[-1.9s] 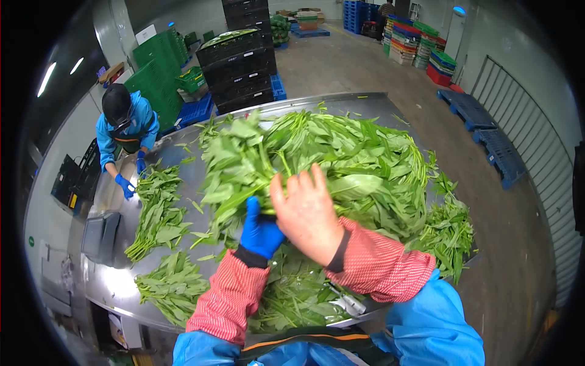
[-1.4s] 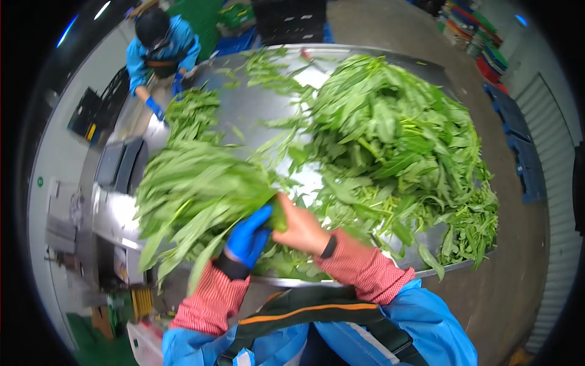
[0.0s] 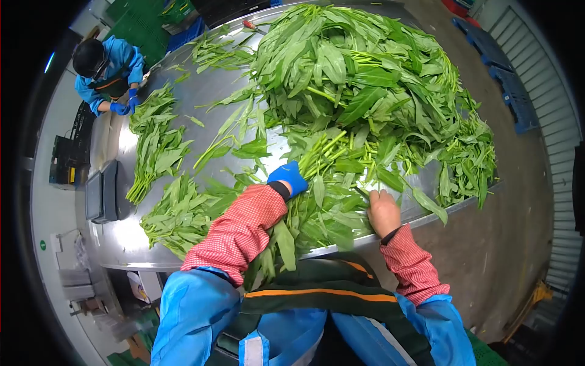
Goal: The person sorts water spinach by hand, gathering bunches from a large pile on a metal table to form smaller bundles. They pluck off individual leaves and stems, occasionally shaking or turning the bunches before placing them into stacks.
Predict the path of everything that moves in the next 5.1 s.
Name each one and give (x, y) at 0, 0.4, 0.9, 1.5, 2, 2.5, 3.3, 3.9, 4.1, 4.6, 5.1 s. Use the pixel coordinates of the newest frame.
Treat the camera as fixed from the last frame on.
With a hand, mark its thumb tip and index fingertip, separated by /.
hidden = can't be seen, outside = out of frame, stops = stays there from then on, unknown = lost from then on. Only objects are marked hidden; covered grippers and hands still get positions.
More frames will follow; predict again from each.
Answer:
bunch of water spinach: (294, 197) (297, 192) (298, 191) (231, 178) (265, 172) (239, 161) (226, 187) (228, 190) (230, 189) (221, 188) (213, 204)
left hand: (306, 183)/(294, 171) (304, 183)/(295, 173) (303, 180)/(296, 174) (224, 130)/(232, 108) (266, 197)/(233, 157) (226, 199)/(204, 164) (199, 213)/(184, 182) (195, 213)/(196, 178) (200, 212)/(201, 175) (208, 215)/(179, 183) (206, 243)/(194, 208)
right hand: (371, 206)/(377, 201) (350, 202)/(349, 188) (335, 190)/(339, 190) (291, 178)/(295, 125) (262, 185)/(255, 169) (268, 200)/(261, 186) (294, 139)/(299, 139) (259, 176)/(278, 174) (255, 178)/(266, 181) (291, 177)/(296, 154) (273, 169)/(279, 132)

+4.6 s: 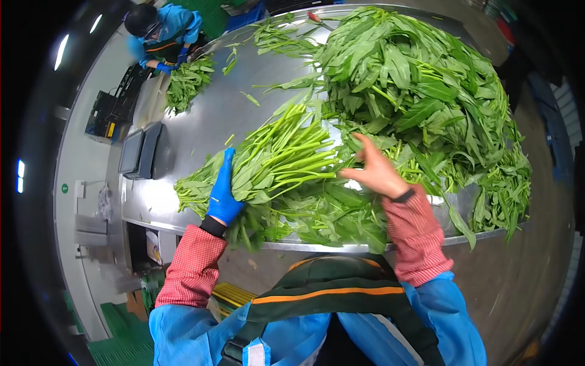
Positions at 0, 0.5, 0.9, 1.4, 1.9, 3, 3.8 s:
bunch of water spinach: (272, 165) (258, 179) (259, 185) (252, 180) (250, 191) (279, 180) (268, 182)
left hand: (253, 188)/(231, 150) (243, 215)/(238, 179) (243, 223)/(240, 189) (240, 227)/(246, 203) (244, 234)/(249, 206) (256, 200)/(236, 170) (248, 205)/(230, 178)
right hand: (343, 168)/(351, 148) (331, 155)/(341, 122) (350, 138)/(339, 133) (294, 178)/(297, 147) (315, 164)/(312, 141) (326, 153)/(326, 142) (358, 149)/(356, 137)

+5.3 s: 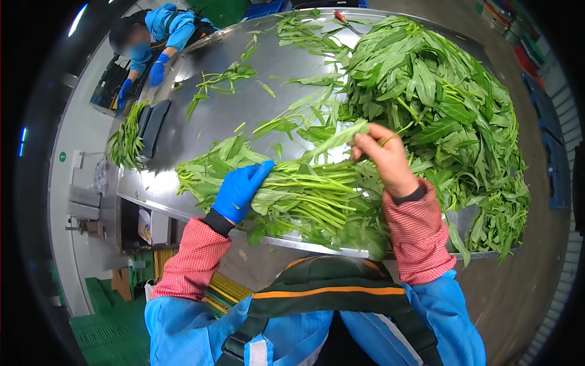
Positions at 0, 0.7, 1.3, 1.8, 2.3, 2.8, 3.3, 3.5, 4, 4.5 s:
bunch of water spinach: (292, 192) (300, 196) (305, 198) (302, 203) (288, 185) (262, 191) (277, 197) (276, 196) (283, 187) (277, 179)
left hand: (255, 187)/(272, 162) (269, 190)/(284, 161) (272, 199)/(277, 170) (266, 204)/(274, 181) (263, 204)/(251, 172) (255, 224)/(262, 214) (273, 225)/(276, 200) (266, 225)/(271, 199) (273, 214)/(277, 192) (274, 209)/(277, 188)
right hand: (350, 143)/(347, 148) (332, 164)/(331, 152) (355, 167)/(352, 147) (348, 166)/(348, 130) (367, 144)/(362, 140) (382, 128)/(379, 132) (307, 166)/(313, 153) (341, 149)/(334, 150) (313, 165)/(317, 156) (310, 162)/(320, 159)

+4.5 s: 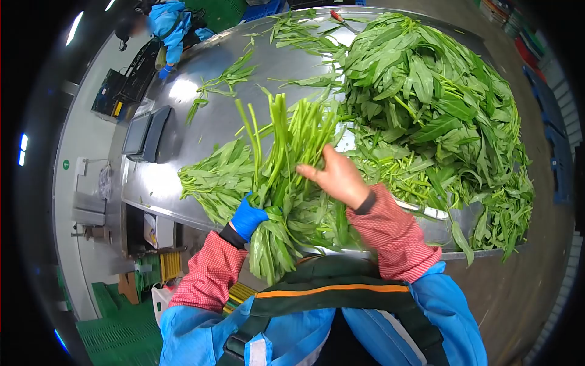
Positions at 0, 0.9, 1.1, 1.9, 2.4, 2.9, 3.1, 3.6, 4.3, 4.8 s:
bunch of water spinach: (276, 183) (270, 190) (262, 196) (247, 196) (332, 196) (322, 202) (330, 196) (311, 197) (306, 166) (290, 183)
left hand: (274, 213)/(276, 191) (260, 215)/(269, 212) (256, 219)/(263, 218) (236, 221)/(256, 216) (306, 230)/(306, 190) (299, 209)/(287, 156) (338, 214)/(314, 161) (330, 189)/(319, 164) (227, 170)/(245, 164) (283, 161)/(286, 149)
right hand: (307, 165)/(318, 161) (308, 173)/(315, 163) (374, 138)/(371, 145) (379, 172)/(365, 165) (379, 132)/(335, 127) (384, 136)/(344, 136) (373, 128)/(337, 135) (296, 171)/(306, 129) (313, 116)/(317, 97) (268, 151)/(270, 129)

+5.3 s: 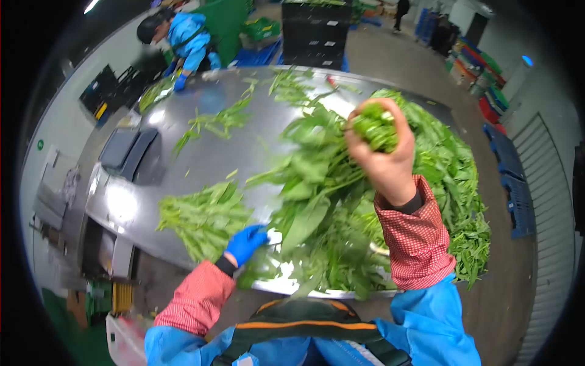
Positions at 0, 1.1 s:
bunch of water spinach: (329, 174) (279, 247)
left hand: (264, 236)/(266, 229) (262, 282)/(276, 279)
right hand: (340, 146)/(348, 122) (305, 273)/(293, 276)

